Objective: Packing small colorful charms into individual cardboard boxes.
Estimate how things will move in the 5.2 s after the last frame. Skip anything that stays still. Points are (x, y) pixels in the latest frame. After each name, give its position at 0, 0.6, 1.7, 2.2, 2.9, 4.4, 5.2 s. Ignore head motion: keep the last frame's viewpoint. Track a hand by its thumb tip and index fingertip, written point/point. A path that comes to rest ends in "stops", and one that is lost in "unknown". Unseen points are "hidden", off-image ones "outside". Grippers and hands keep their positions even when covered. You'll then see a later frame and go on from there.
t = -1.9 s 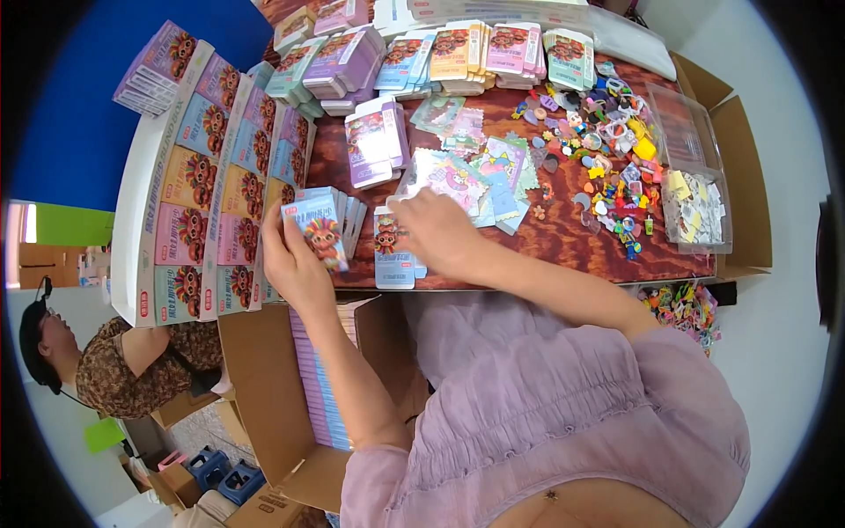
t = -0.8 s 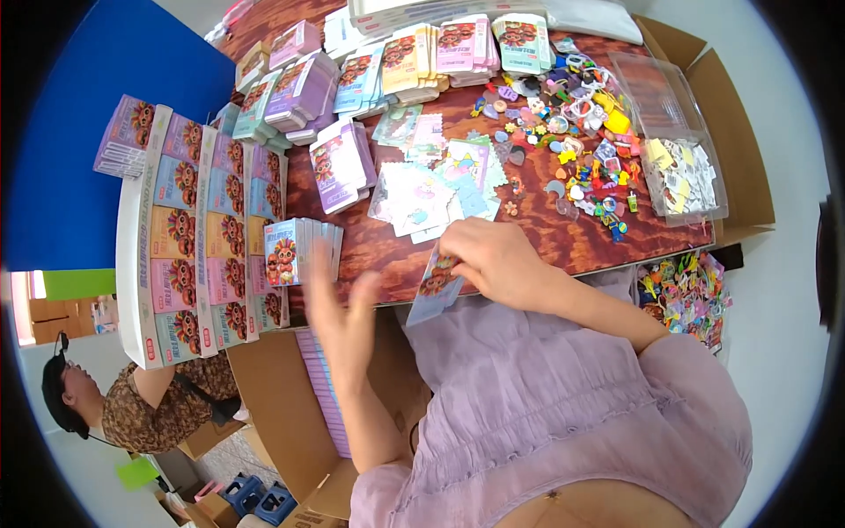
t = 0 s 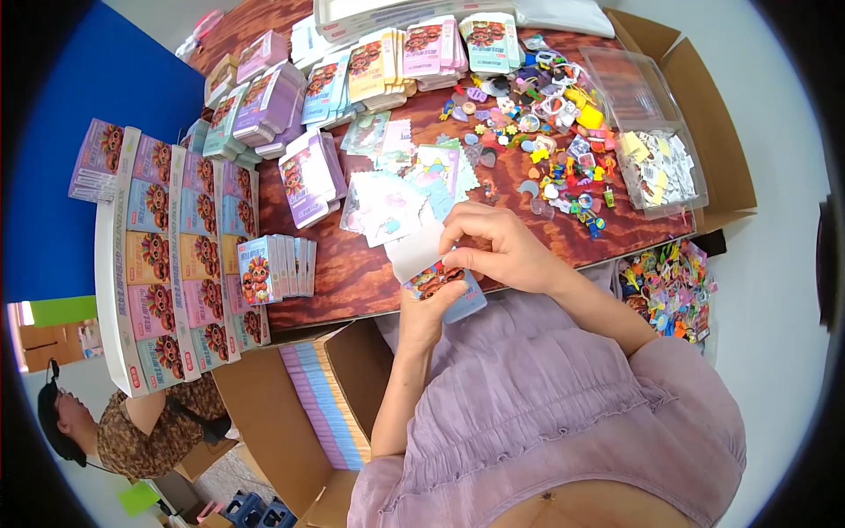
light blue printed box: (442, 282) (445, 278) (466, 284) (466, 292) (369, 263) (445, 227) (478, 211)
left hand: (459, 285)/(448, 257) (426, 289)/(435, 251) (446, 290)/(422, 252) (446, 291)/(436, 251) (412, 279)/(363, 237) (461, 249)/(421, 207) (494, 236)/(455, 190)
right hand: (449, 265)/(442, 250) (457, 253)/(450, 224) (463, 258)/(465, 249) (486, 269)/(470, 258) (401, 232)/(389, 217) (538, 143)/(550, 143) (507, 192)/(510, 188)

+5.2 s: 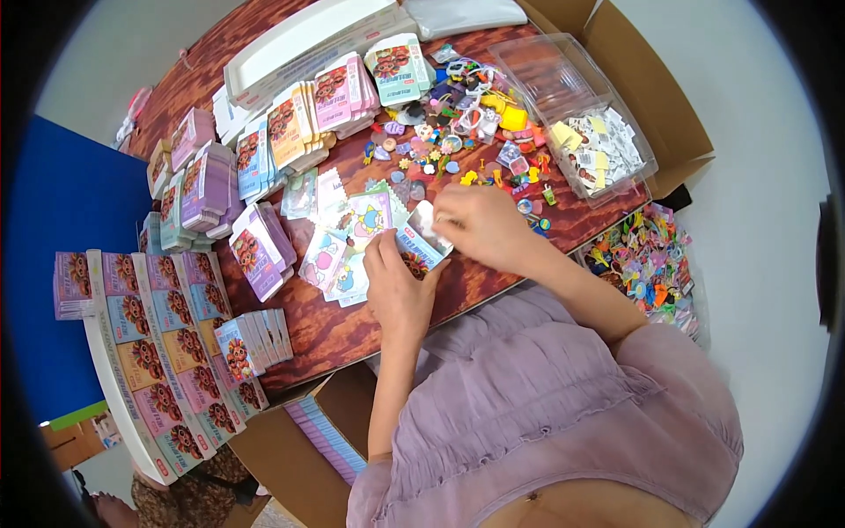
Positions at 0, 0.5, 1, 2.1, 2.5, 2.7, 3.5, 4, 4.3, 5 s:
light blue printed box: (419, 246) (403, 256) (435, 244) (435, 244) (409, 263) (403, 262) (439, 277) (446, 277) (445, 280) (444, 287)
small yellow sticker packet: hidden hidden (586, 156) (549, 151) (409, 241) hidden hidden hidden hidden hidden
left hand: (441, 265)/(391, 232) (430, 265)/(380, 237) (457, 262)/(415, 226) (458, 266)/(408, 230) (439, 270)/(384, 248) (435, 267)/(376, 251) (429, 283)/(402, 248) (433, 283)/(405, 247) (431, 284)/(404, 249) (433, 291)/(402, 250)
right hand: (438, 225)/(442, 219) (424, 249)/(418, 236) (582, 161)/(589, 149) (554, 159)/(549, 145) (420, 246)/(418, 228) (426, 252)/(424, 233) (455, 236)/(437, 232) (440, 252)/(437, 243) (443, 258)/(435, 250) (456, 258)/(449, 253)

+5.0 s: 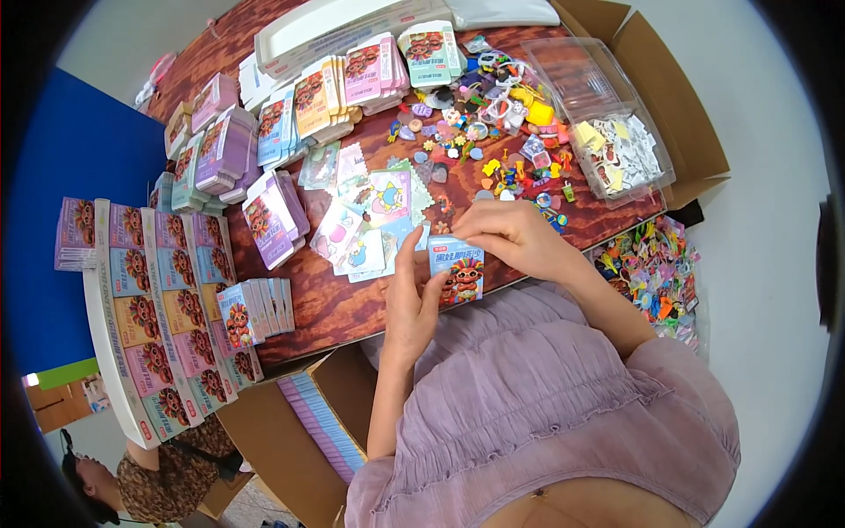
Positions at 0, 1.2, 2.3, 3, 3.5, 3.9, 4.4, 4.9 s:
light blue printed box: (457, 271) (231, 322) (56, 379) (75, 349) (67, 317) (75, 298) (76, 285) (76, 285)
stack of assembled blue boxes: (268, 308) (269, 301) (44, 351) (63, 333) (59, 321) (61, 304) (58, 295) (58, 295)
left hand: (444, 275)/(417, 230) (238, 304)/(241, 296) (70, 340)/(60, 324) (105, 296)/(76, 308) (114, 260)/(78, 298) (101, 283)/(96, 281) (99, 302)/(100, 308) (122, 363)/(115, 334)
right hand: (471, 242)/(465, 237) (279, 281)/(294, 286) (33, 281)/(58, 307) (77, 291)/(80, 280) (119, 294)/(96, 285) (127, 277)/(101, 261) (180, 296)/(170, 290) (303, 228)/(302, 225)

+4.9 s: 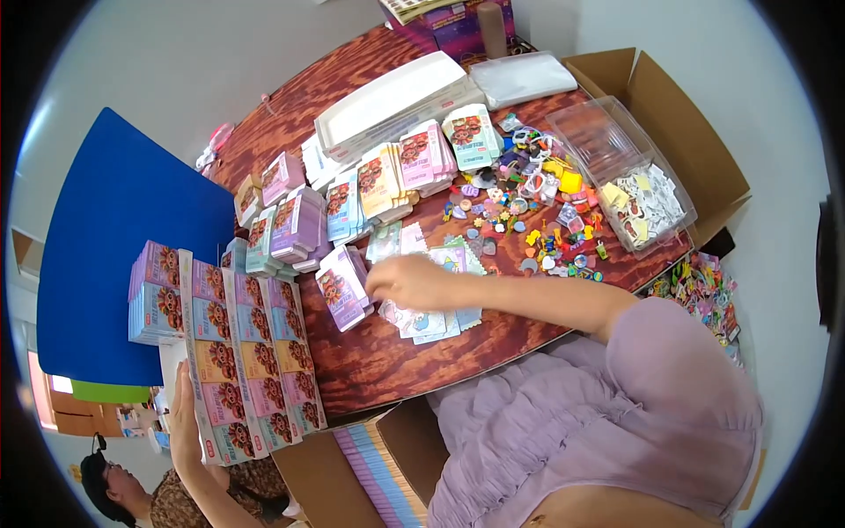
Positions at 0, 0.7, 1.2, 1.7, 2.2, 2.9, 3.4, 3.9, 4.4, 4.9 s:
bunch of flat orange boxes: (378, 181) (378, 181) (378, 181) (378, 181) (376, 170) (374, 172) (381, 171) (381, 166) (362, 165) (342, 169)
left hand: (189, 393)/(184, 368) (192, 410)/(193, 393) (185, 365)/(173, 357) (344, 220)/(332, 212) (401, 187)/(373, 185) (407, 202)/(360, 183) (409, 197)/(356, 177) (403, 189)/(358, 169) (388, 182)/(349, 165) (373, 184)/(345, 165)
right hand: (375, 294)/(373, 291) (490, 263)/(484, 260) (506, 285)/(500, 282) (501, 309)/(495, 304) (422, 200)/(412, 171) (423, 193)/(405, 169) (440, 192)/(420, 176) (443, 170)/(432, 140) (485, 154)/(486, 131) (425, 191)/(417, 178)

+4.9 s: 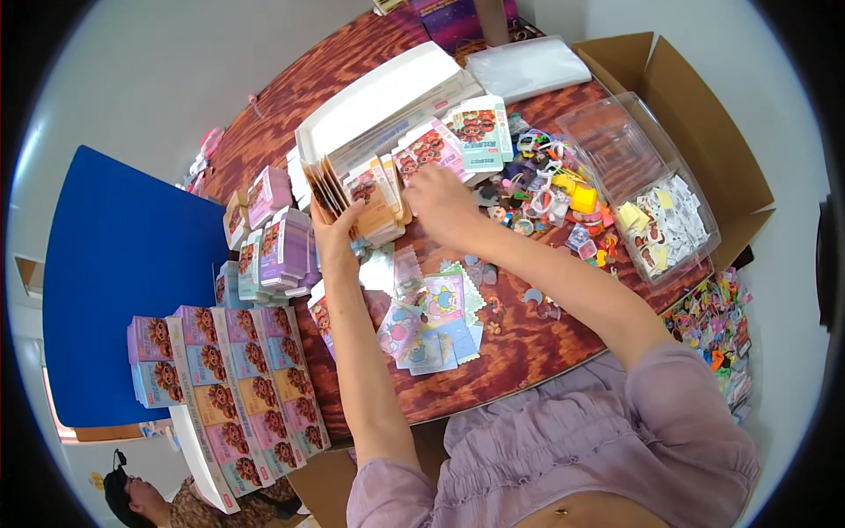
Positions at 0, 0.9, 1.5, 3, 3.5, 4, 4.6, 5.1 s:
bunch of flat orange boxes: (326, 187) (379, 394) stops
orange printed box: (370, 195) (374, 216) (452, 365) (507, 371) (506, 383) (501, 390) (499, 401) (475, 364)
left hand: (362, 203)/(331, 180) (408, 494)/(370, 447) (393, 380)/(445, 330) (487, 380)/(474, 352) (489, 388)/(467, 356) (485, 391)/(475, 357) (483, 400)/(466, 361) (461, 383)/(435, 341)
right hand: (421, 206)/(412, 190) (420, 219)/(413, 213) (501, 384)/(490, 375) (508, 351)/(509, 341) (497, 360)/(498, 355) (506, 376)/(494, 365) (507, 378)/(498, 370) (488, 335)/(484, 332)

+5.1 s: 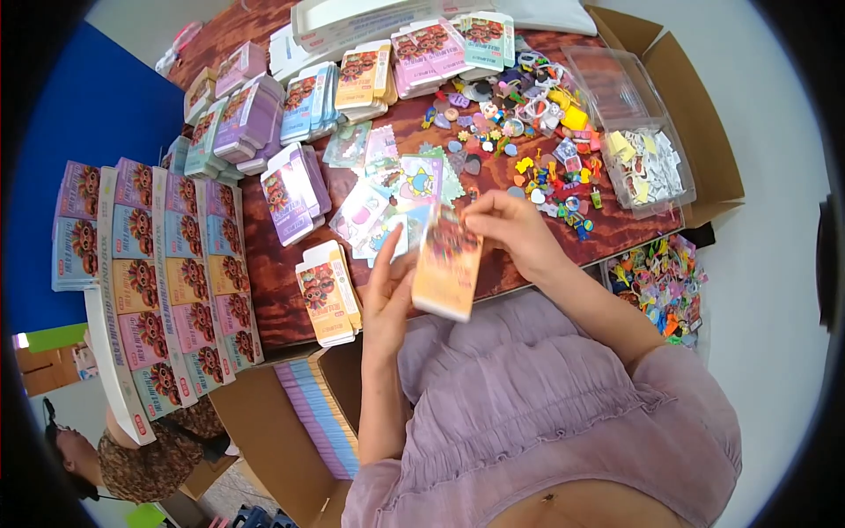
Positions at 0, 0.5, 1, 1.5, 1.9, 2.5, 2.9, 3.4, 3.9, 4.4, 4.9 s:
orange printed box: (448, 260) (408, 241) (399, 244) (403, 239) (419, 222) (434, 225) (420, 240) (424, 233) (435, 228) (448, 229) (434, 232)
purple cartoon sticker packet: (420, 181) (416, 178) (416, 155) (430, 202) hidden hidden hidden hidden hidden hidden hidden
white ring charm: hidden hidden hidden hidden hidden (537, 118) (518, 142) (520, 135) (522, 136) (463, 189) hidden
left hand: (431, 278)/(404, 228) (436, 268)/(394, 234) (421, 264)/(375, 234) (419, 253)/(381, 212) (437, 242)/(400, 199) (453, 251)/(415, 207) (442, 260)/(400, 218) (445, 257)/(402, 215) (453, 252)/(413, 209) (467, 251)/(430, 207) (457, 247)/(419, 207)
right hand: (468, 225)/(463, 223) (414, 176)/(411, 146) (415, 143)/(420, 147) (429, 207)/(439, 202) (517, 143)/(511, 136) (546, 110)/(542, 115) (521, 137)/(510, 125) (524, 133)/(510, 122) (514, 132)/(510, 129) (468, 193)/(454, 177) (462, 201)/(461, 189)

